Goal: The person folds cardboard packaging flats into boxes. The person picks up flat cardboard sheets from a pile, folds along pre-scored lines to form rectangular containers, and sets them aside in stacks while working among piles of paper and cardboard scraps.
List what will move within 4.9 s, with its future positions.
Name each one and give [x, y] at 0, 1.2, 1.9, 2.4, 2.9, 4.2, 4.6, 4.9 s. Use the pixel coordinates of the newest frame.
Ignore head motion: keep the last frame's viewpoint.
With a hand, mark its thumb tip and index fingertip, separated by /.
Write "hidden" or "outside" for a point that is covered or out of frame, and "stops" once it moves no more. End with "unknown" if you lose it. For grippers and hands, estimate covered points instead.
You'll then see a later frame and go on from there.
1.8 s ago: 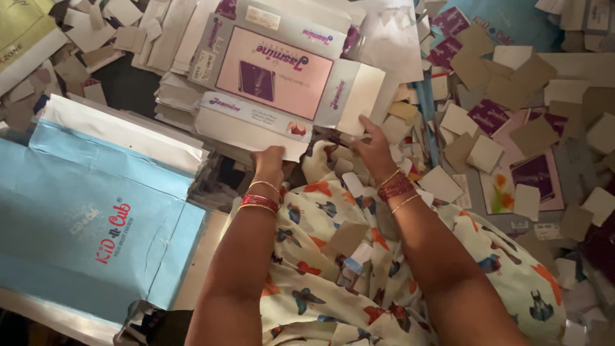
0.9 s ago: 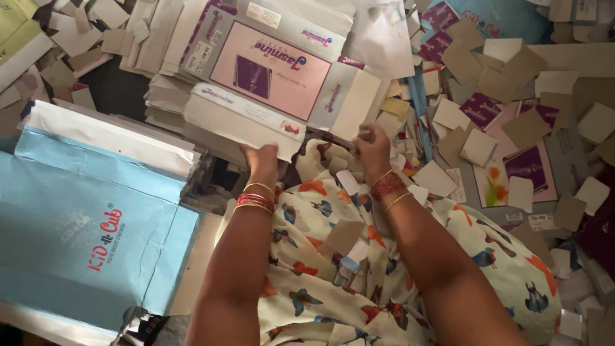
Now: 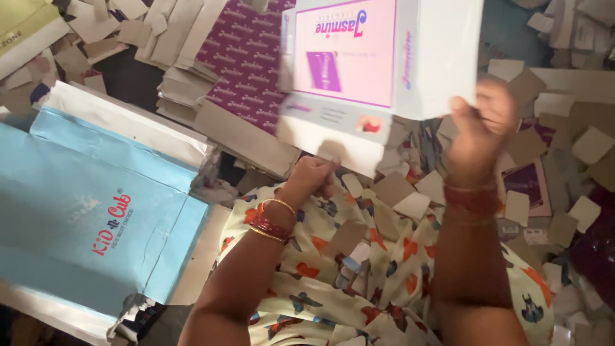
grey and pink Jasmine box flat: [346, 53] [460, 163] [409, 98] [379, 99] [370, 44] [293, 73] stops
left hand: [336, 161]/[330, 181] [321, 192]/[332, 158] [286, 154]/[281, 139] [254, 146]/[245, 135] [234, 101]/[247, 96] [263, 127]/[252, 123] [264, 131]/[249, 127] [266, 138]/[253, 135]
right hand: [457, 100]/[467, 94] outside outside [551, 133]/[578, 109] [480, 122]/[493, 113] [364, 143]/[377, 120] [366, 145]/[370, 131] [362, 147]/[381, 126]

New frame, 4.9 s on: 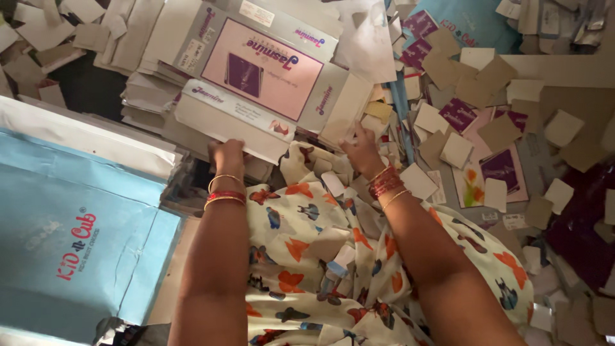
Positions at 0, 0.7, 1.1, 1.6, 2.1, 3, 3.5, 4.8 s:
Jasmine box flat with orange tulips: [490, 165] [490, 165] [490, 165] [490, 165] [490, 165] [490, 165] [490, 165] [607, 107]
left hand: [240, 141]/[226, 139] [241, 144]/[224, 147] [242, 139]/[214, 142] [281, 151]/[263, 120] [279, 145]/[278, 128] [279, 142]/[265, 116] [282, 144]/[268, 111] [288, 134]/[277, 121]
right hand: [341, 143]/[358, 121] [340, 143]/[352, 127] [350, 136]/[353, 125] [335, 158]/[326, 132] [335, 154]/[327, 134] [334, 155]/[329, 134] [400, 122]/[401, 107] outside

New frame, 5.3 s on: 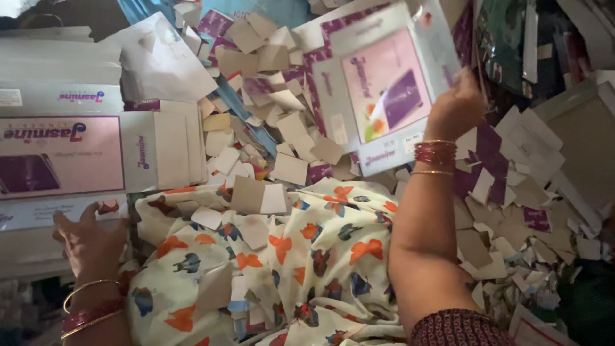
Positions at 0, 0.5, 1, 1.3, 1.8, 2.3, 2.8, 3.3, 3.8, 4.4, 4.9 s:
Jasmine box flat with orange tulips: [386, 85] [276, 111] [273, 110] [285, 107] [282, 107] [296, 111] [212, 141] [206, 145] [206, 145] [241, 138] [202, 159]
left hand: [129, 218]/[102, 208] [204, 152]/[236, 149] [251, 180]/[255, 171] [263, 161]/[263, 150] [257, 155]/[265, 160] [257, 171]/[264, 169] [182, 197]/[189, 199] [191, 197]/[195, 204] [180, 188]/[182, 200] [176, 187]/[187, 191] [193, 211]/[192, 217]
right hand: [464, 81]/[460, 70] [243, 182]/[226, 163] [260, 165]/[270, 150] [265, 163]/[260, 159] [267, 167]/[268, 140] [320, 185]/[309, 156] [305, 221]/[298, 197] [277, 221]/[268, 183] [299, 193]/[289, 172] [351, 146]/[358, 128] [323, 144]/[334, 115]

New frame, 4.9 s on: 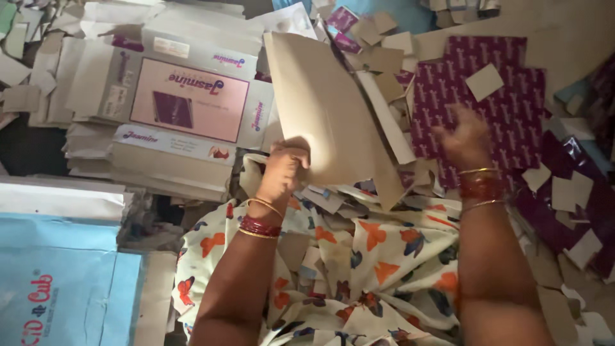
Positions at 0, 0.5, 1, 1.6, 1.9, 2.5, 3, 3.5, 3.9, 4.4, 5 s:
Jasmine box flat with orange tulips: [332, 113] [323, 110] [408, 107] [399, 155] [388, 150] [373, 150] [391, 148] [409, 155] [407, 159] [454, 118] [454, 88]
left hand: [305, 157]/[303, 162] [306, 159]/[308, 159] [311, 145]/[320, 129] [310, 155]/[330, 143] [273, 146]/[313, 134] [259, 142]/[245, 124] [306, 171]/[303, 145] [328, 235]/[325, 203] [298, 233]/[310, 210] [314, 192]/[309, 180] [301, 160]/[305, 143]
right hand: [432, 133]/[452, 108] [364, 196]/[373, 148] [504, 128]/[520, 109] [481, 125]/[482, 111] [468, 126]/[462, 112] [493, 145]/[491, 124] [487, 148]/[481, 143] [499, 148]/[495, 138] [506, 142]/[506, 127] [522, 130]/[552, 108] [533, 132]/[552, 122]

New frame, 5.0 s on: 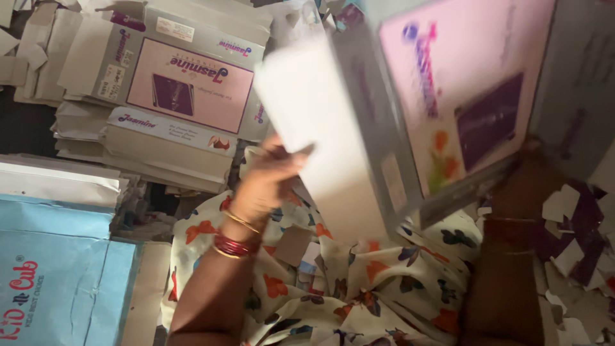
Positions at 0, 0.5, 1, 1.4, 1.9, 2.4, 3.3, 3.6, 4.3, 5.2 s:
Jasmine box flat with orange tulips: [461, 91] [370, 97] [411, 66] [380, 150] [366, 181] [342, 167] [357, 167] [365, 168] [363, 162] [250, 130]
left hand: [304, 158]/[308, 139] [292, 147]/[290, 137] [298, 143]/[301, 133] [258, 136]/[284, 111] [262, 135]/[252, 122] [251, 133]/[247, 116] [272, 137]/[261, 109] [273, 165]/[267, 128] [252, 185]/[257, 160] [263, 190]/[225, 157]
right hand: [527, 139]/[544, 130] [426, 166]/[420, 154] [481, 134]/[486, 123] [454, 182]/[444, 177] [465, 173]/[459, 166] [431, 196]/[423, 172] [447, 181]/[447, 175] [436, 176]/[443, 179] [454, 159]/[459, 159] [339, 126]/[341, 114]

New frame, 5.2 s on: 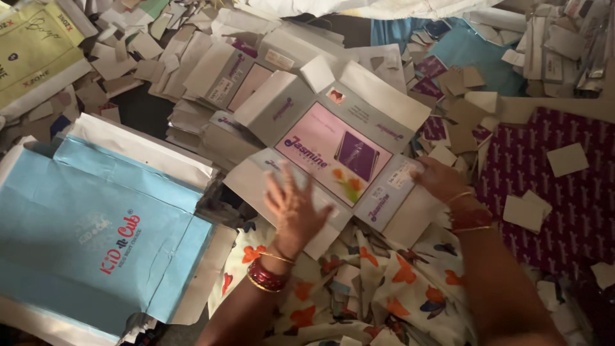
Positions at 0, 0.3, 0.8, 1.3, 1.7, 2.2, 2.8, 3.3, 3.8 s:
Jasmine box flat with orange tulips: [334, 154] [341, 153] [347, 204] [343, 202] [337, 197] [344, 198] [346, 211] [337, 210] [316, 83]
small white cardboard tab: [318, 73] [322, 78] [319, 133] [321, 127] [323, 126] hidden hidden hidden hidden
left hand: [334, 210]/[311, 172] [298, 183]/[244, 172] [373, 199]/[368, 168] [366, 229]/[355, 194] [369, 228]/[367, 191] [365, 225]/[357, 195] [301, 165]/[295, 160] [254, 163]/[243, 161] [263, 91]/[199, 83]
right hand: [416, 172]/[420, 161] [436, 188]/[441, 174] [467, 222]/[462, 219] [356, 149]/[350, 136] [327, 140]/[341, 117] [441, 128]/[442, 127] [470, 247]/[472, 240] [455, 258]/[448, 236] [402, 135]/[403, 122]

